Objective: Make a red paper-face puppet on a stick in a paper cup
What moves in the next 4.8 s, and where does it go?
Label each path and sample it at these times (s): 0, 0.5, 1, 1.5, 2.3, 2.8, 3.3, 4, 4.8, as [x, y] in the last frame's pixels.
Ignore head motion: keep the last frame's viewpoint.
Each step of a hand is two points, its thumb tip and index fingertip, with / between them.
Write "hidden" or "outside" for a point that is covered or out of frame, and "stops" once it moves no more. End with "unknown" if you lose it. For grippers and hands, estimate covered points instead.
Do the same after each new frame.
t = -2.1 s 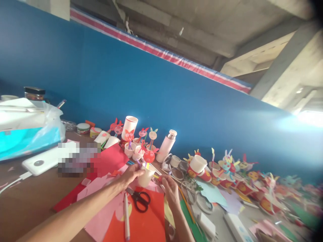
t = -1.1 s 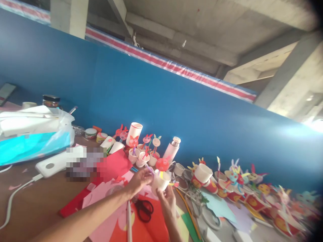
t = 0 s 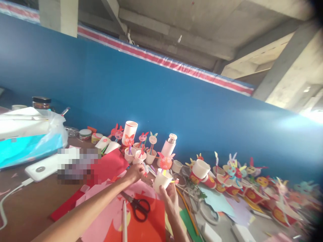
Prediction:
small white paper cup: [162, 182] [156, 185] stops
red paper-face puppet on a stick: [166, 163] [161, 169] [153, 173] [153, 182] stops
left hand: [148, 171]/[145, 174] [137, 173]/[135, 175] [135, 180]/[136, 181] [134, 181]/[136, 182] [137, 193]/[139, 197] [140, 200]/[141, 204] [138, 199]/[138, 201] [138, 192]/[140, 193] [138, 187]/[138, 192]
right hand: [162, 187]/[163, 182] [156, 189]/[160, 183] [155, 193]/[160, 185] [162, 198]/[165, 193] [148, 193]/[143, 193] [145, 197]/[143, 203] [149, 194]/[146, 201] [146, 196]/[146, 198] [143, 193]/[142, 194]

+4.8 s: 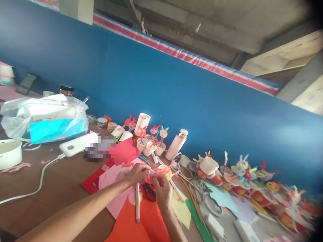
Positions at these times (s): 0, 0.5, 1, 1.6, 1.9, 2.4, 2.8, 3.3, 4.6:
small white paper cup: [165, 173] [165, 172] [166, 175] [166, 174] [166, 174] [167, 177] [166, 176] [167, 176] [166, 191]
red paper-face puppet on a stick: [163, 171] [164, 163] [163, 162] [161, 163] [162, 163] [162, 164] [161, 164] [162, 164] [165, 191]
left hand: [150, 172]/[149, 176] [150, 171]/[151, 176] [152, 171]/[151, 176] [149, 173]/[148, 179] [151, 173]/[148, 179] [148, 175]/[148, 180] [148, 175]/[148, 180] [148, 173]/[148, 179] [151, 183]/[150, 187]
right hand: [155, 178]/[154, 179] [154, 171]/[152, 172] [155, 172]/[153, 173] [155, 173]/[153, 172] [156, 173]/[154, 170] [155, 174]/[153, 169] [155, 175]/[153, 170] [156, 175]/[153, 174] [157, 176]/[156, 179]

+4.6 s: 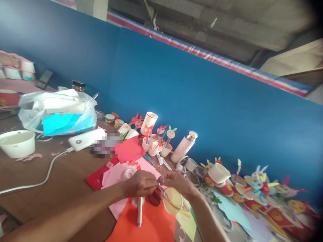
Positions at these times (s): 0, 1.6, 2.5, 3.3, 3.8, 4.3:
small white paper cup: [173, 201] [163, 168] stops
red paper-face puppet on a stick: [170, 199] [162, 157] [162, 157] [163, 158] [164, 163] [166, 166]
left hand: [155, 186]/[154, 190] [146, 161]/[147, 164] [146, 164]/[147, 167] [147, 164]/[147, 168] [147, 168]/[149, 172] [150, 169]/[150, 172]
right hand: [162, 180]/[160, 183] [180, 172]/[178, 172] [154, 191]/[153, 196] [155, 170]/[151, 165] [153, 167]/[148, 167] [156, 170]/[151, 171]

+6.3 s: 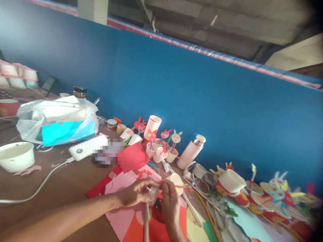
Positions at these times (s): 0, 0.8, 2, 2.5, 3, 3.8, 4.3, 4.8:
red paper-face puppet on a stick: [180, 187] [179, 184] [179, 176] [185, 182] [183, 184] [185, 187] [184, 186] [182, 185]
white tape roll: hidden [155, 198] [158, 189] [156, 193] [153, 196] stops
right hand: [165, 183]/[161, 182] [164, 182]/[161, 182] [168, 175]/[164, 174] [166, 179]/[163, 177] [163, 181]/[160, 178] [164, 179]/[161, 178] [165, 178]/[162, 177] [162, 178]/[159, 178]

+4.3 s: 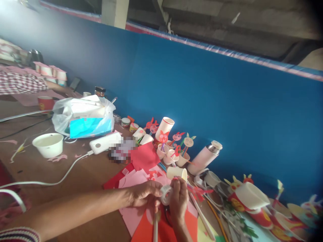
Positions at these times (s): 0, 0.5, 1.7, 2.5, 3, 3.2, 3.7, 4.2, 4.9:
red paper-face puppet on a stick: [197, 193] [194, 191] [192, 188] stops
white tape roll: [166, 195] [164, 195] [167, 197] [166, 200] stops
left hand: [162, 195]/[163, 196] [164, 187]/[164, 196] [165, 190]/[163, 199] [160, 197]/[155, 201] [162, 198]/[150, 195] [161, 197]/[151, 196] [164, 194]/[156, 201] [163, 196]/[153, 199] [164, 197]/[167, 191]
right hand: [177, 181]/[174, 180] [174, 181]/[170, 180] [176, 179]/[172, 182] [173, 180]/[169, 183] [171, 180]/[168, 183] [172, 180]/[168, 183] [174, 180]/[170, 182] [174, 180]/[170, 184] [171, 181]/[168, 185]

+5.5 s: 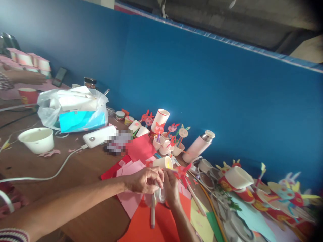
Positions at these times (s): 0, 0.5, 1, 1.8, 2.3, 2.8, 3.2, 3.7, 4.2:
red paper-face puppet on a stick: [182, 173] [182, 173] [184, 173] [187, 179] [182, 175] [184, 177] [183, 176] [183, 172] [185, 177]
white tape roll: [160, 194] [160, 194] [161, 189] [161, 186] [158, 189] [161, 187] [160, 188] [161, 192] [162, 194]
left hand: [156, 188]/[163, 192] [157, 189]/[164, 191] [156, 181]/[164, 180] [155, 178]/[156, 183] [157, 172]/[156, 175] [159, 171]/[159, 168] [161, 176]/[160, 178] [157, 180]/[158, 180] [158, 178]/[158, 178]

